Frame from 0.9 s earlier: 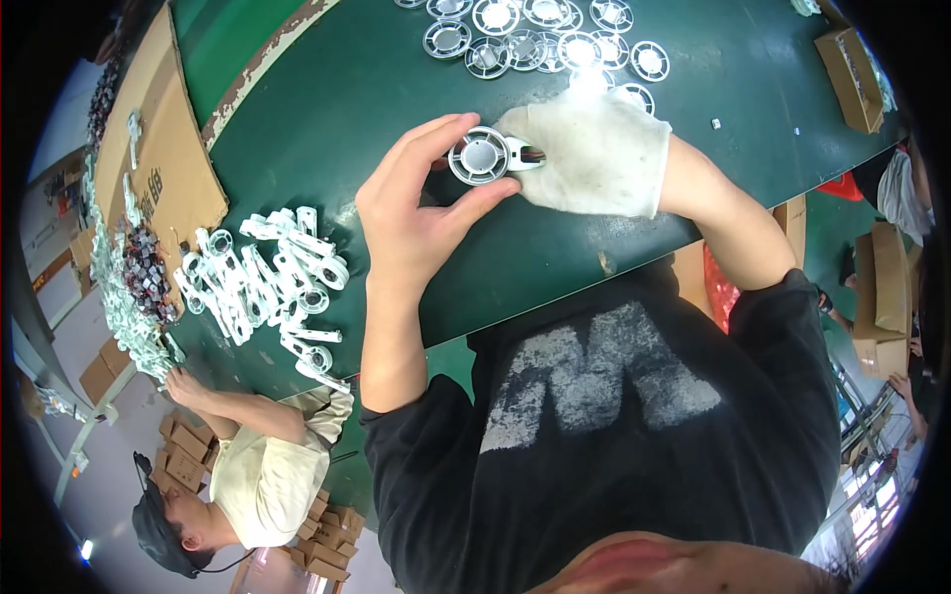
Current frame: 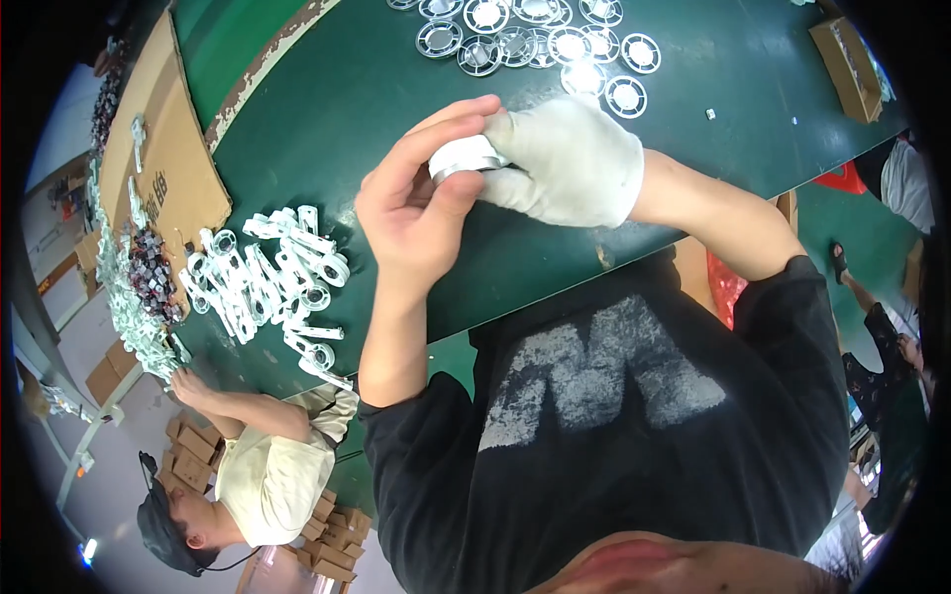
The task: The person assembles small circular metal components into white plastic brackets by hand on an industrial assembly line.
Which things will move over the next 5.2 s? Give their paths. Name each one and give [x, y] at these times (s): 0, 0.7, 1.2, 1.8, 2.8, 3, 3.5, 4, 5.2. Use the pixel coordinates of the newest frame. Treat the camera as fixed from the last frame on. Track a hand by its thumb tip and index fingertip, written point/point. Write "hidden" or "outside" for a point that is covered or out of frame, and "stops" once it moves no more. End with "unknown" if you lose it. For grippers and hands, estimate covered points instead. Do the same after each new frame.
white plastic bracket: hidden hidden [308, 199] [455, 84] [472, 74] [464, 91] [459, 94] [458, 101] [483, 129]
round metal grille: hidden hidden hidden hidden [432, 104] [426, 113] [409, 112] [416, 118] [468, 140]
left hand: [486, 180]/[473, 114] [233, 95]/[237, 92] [295, 197]/[274, 187] [465, 98]/[451, 39] [495, 119]/[425, 67] [502, 121]/[416, 78] [465, 119]/[385, 81] [469, 125]/[392, 88] [485, 138]/[478, 88]
right hand: [463, 185]/[471, 154] [476, 121]/[464, 88] [474, 141]/[460, 111] [458, 112]/[454, 111] [501, 42]/[492, 70] [498, 51]/[477, 88] [495, 63]/[471, 94] [481, 99]/[468, 111] [463, 167]/[465, 143]

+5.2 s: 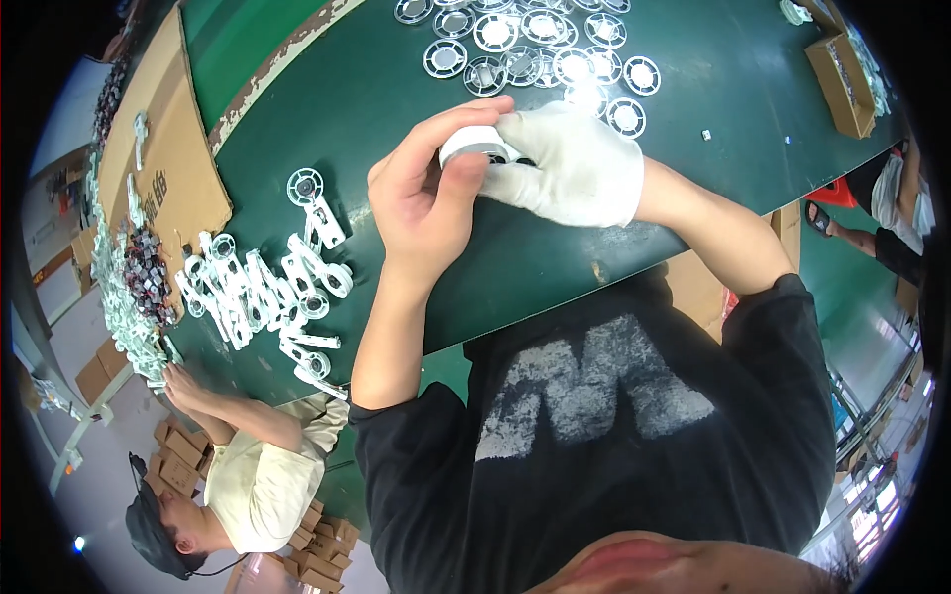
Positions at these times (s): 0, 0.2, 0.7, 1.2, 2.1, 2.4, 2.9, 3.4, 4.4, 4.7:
white plastic bracket: [487, 146] [482, 142] [377, 84] hidden hidden hidden hidden hidden hidden hidden
white plastic bracket: [316, 209] [316, 209] [316, 209] [321, 216] [523, 98] [515, 117] [515, 128] [520, 139] [378, 76] hidden
round metal grille: [444, 58] [444, 58] [444, 58] [444, 58] [432, 94] [470, 127] [479, 131] [494, 147] [342, 75] hidden
left hand: [490, 156]/[484, 106] [477, 133]/[487, 112] [324, 51]/[347, 74] [320, 157]/[291, 162] [440, 111]/[428, 92] [490, 145]/[454, 86] [510, 162]/[480, 95] [507, 171]/[494, 106] [326, 58]/[351, 54] [233, 102]/[249, 93]
right hand: [467, 183]/[467, 159] [462, 176]/[487, 154] [476, 124]/[461, 103] [485, 126]/[461, 125] [524, 106]/[508, 65] [515, 125]/[505, 94] [509, 140]/[519, 113] [503, 163]/[520, 143] [483, 124]/[475, 85] [489, 135]/[476, 104]

